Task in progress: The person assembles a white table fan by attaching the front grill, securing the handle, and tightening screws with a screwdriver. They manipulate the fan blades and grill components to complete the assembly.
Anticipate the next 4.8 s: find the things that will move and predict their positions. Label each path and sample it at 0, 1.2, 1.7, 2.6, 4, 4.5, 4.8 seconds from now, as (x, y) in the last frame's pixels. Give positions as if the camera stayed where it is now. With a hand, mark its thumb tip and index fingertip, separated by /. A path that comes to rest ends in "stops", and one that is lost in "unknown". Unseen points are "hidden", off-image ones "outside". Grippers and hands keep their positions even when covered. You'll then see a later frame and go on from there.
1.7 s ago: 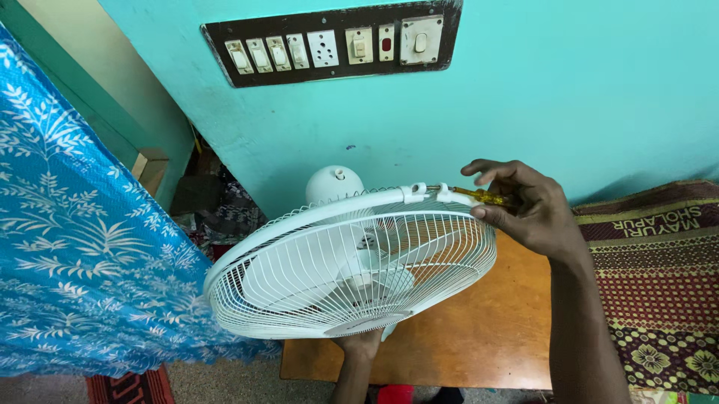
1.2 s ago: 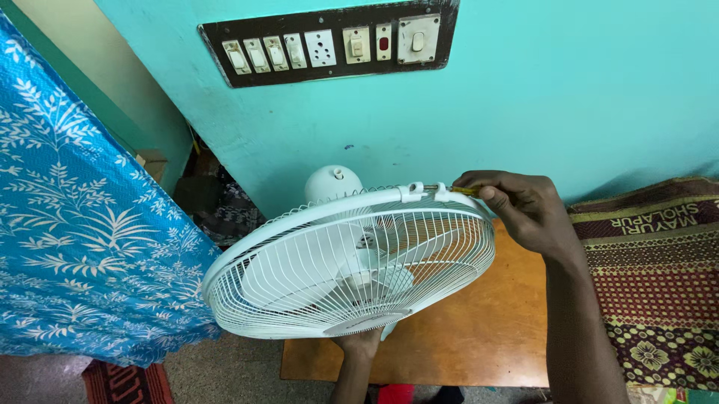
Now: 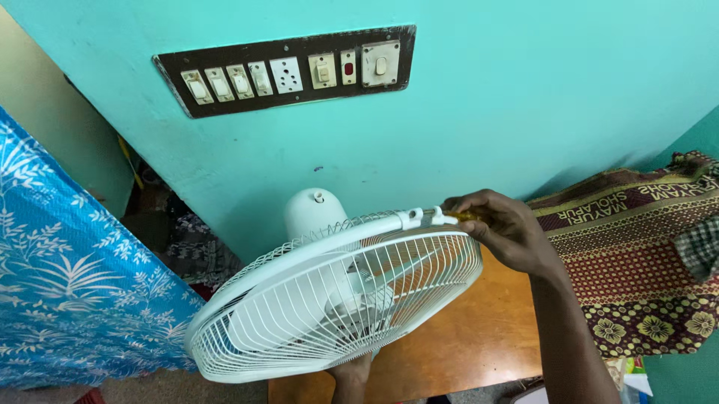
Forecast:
yellow-handled screwdriver: (463, 215) (517, 240) (574, 285) (591, 256) (469, 339) (448, 330) (448, 330)
white wire front fan grill: (340, 305) (373, 355) (374, 373) (395, 299) (373, 292) stops
left hand: (317, 337)/(341, 319) (326, 328)/(350, 314) (330, 328)/(352, 314) (331, 329)/(353, 319) (322, 327)/(350, 306) stops
right hand: (465, 227)/(455, 213) (530, 252)/(527, 236) (595, 286)/(582, 272) (582, 271)/(568, 254) (460, 327)/(470, 297) (415, 312)/(482, 281) (413, 311)/(487, 284)

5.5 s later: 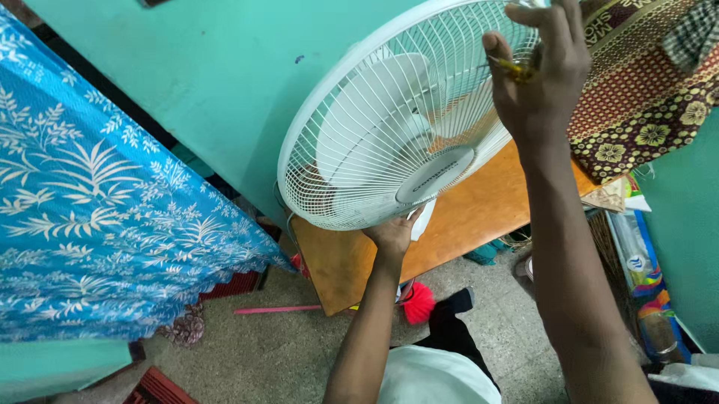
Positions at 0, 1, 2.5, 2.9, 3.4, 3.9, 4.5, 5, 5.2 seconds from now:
yellow-handled screwdriver: (512, 68) (503, 35) outside outside outside outside outside outside outside
white wire front fan grill: (407, 129) (404, 129) (393, 129) stops
left hand: (356, 209)/(388, 191) (357, 212)/(388, 194) (359, 205)/(390, 186) (357, 206)/(389, 188) (366, 199)/(389, 184) (367, 198)/(394, 181) stops
right hand: (484, 40)/(514, 3) (477, 24)/outside outside outside (411, 1)/outside outside outside outside outside/(482, 5)

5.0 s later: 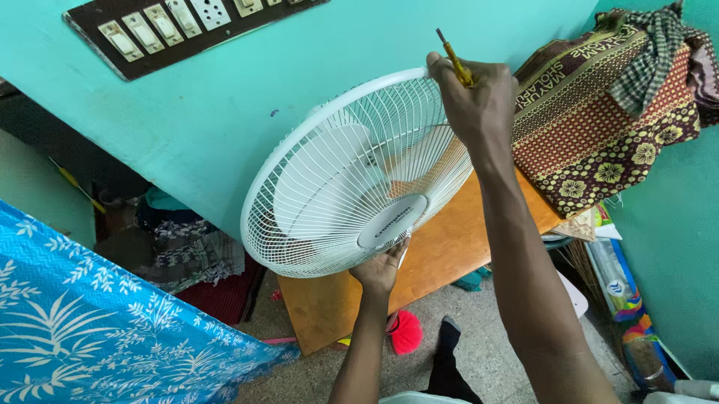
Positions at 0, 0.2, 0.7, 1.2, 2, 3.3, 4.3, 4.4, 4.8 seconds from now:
yellow-handled screwdriver: (456, 62) (457, 61) (454, 77) (458, 73) (462, 74) (471, 81) (476, 174) (471, 178) (468, 175)
white wire front fan grill: (359, 182) (362, 183) (361, 186) (364, 189) (369, 191) (397, 173) (413, 168) (410, 168) (408, 179)
left hand: (347, 243)/(378, 226) (348, 241)/(377, 225) (348, 245)/(376, 228) (345, 246)/(373, 229) (436, 304)/(440, 309) (454, 69)/(478, 68) (476, 73)/(491, 69) (480, 73)/(496, 72) (459, 73)/(487, 73)
right hand: (437, 59)/(438, 74) (442, 60)/(441, 78) (445, 62)/(449, 63) (452, 72)/(452, 70) (457, 75)/(458, 68) (458, 79)/(548, 7) (445, 123)/(477, 93) (445, 125)/(471, 100) (451, 124)/(469, 101)

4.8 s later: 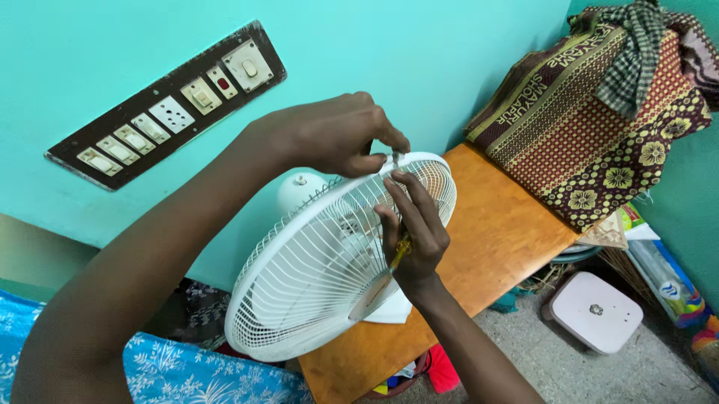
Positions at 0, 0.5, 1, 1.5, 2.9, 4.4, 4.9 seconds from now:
yellow-handled screwdriver: (400, 251) (407, 251) (435, 275) (393, 316) (473, 154) (442, 185) (455, 180)
white wire front fan grill: (340, 266) (348, 264) (351, 256) (350, 256) (358, 239) (352, 220) (350, 223)
left hand: (372, 157)/(403, 149) (379, 150)/(401, 147) (374, 144)/(398, 142) (373, 146)/(400, 144) (378, 151)/(397, 155) (355, 184)/(391, 172) (343, 176)/(389, 185)
right hand: (378, 202)/(388, 181) (387, 203)/(394, 177) (433, 263)/(426, 253) (389, 297)/(371, 292) (418, 158)/(413, 141) (396, 185)/(390, 174) (398, 182)/(393, 170)

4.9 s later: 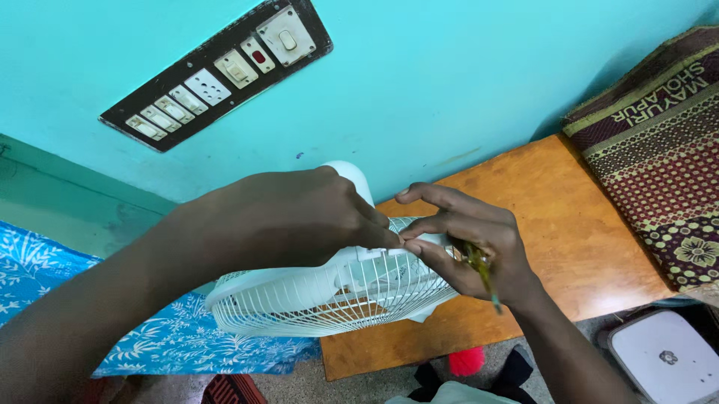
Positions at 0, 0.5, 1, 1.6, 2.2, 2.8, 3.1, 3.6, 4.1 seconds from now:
yellow-handled screwdriver: (481, 267) (478, 265) (476, 267) (480, 271) (472, 268) (471, 275) (467, 277) (471, 280) (473, 277)
left hand: (343, 235)/(399, 250) (344, 239)/(404, 246) (344, 246)/(399, 253) (348, 249)/(396, 253) (347, 241)/(400, 253) (342, 250)/(401, 254) (345, 252)/(403, 257) (344, 255)/(403, 261) (350, 252)/(402, 260)
right hand: (411, 249)/(408, 233) (408, 250)/(409, 236) (405, 251)/(408, 235) (406, 250)/(408, 236) (403, 254)/(405, 238) (404, 256)/(405, 240) stops

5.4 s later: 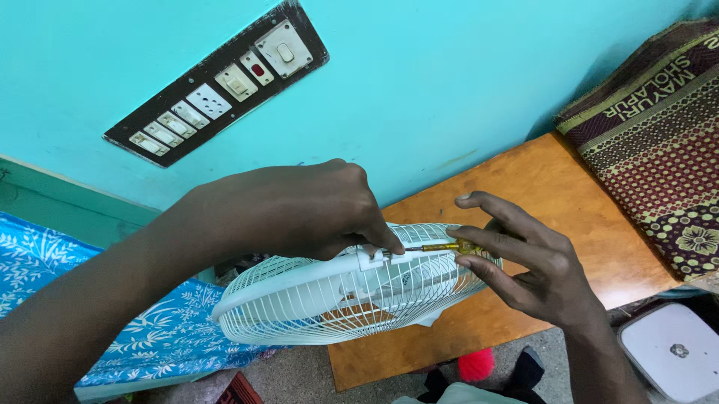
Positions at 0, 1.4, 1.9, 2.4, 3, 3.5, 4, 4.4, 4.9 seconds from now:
left hand: (350, 246)/(409, 252) (351, 248)/(408, 252) (358, 244)/(401, 250) (355, 242)/(404, 251) (351, 238)/(406, 249) (350, 236)/(399, 246) (355, 245)/(393, 248) (356, 244)/(398, 246) (371, 241)/(399, 250)
right hand: (466, 261)/(457, 230) (465, 249)/(460, 232) (461, 243)/(457, 227) (464, 244)/(458, 228) (457, 264)/(461, 235) (456, 259)/(459, 236) (454, 256)/(458, 236) (450, 264)/(454, 236) (445, 251)/(442, 234)

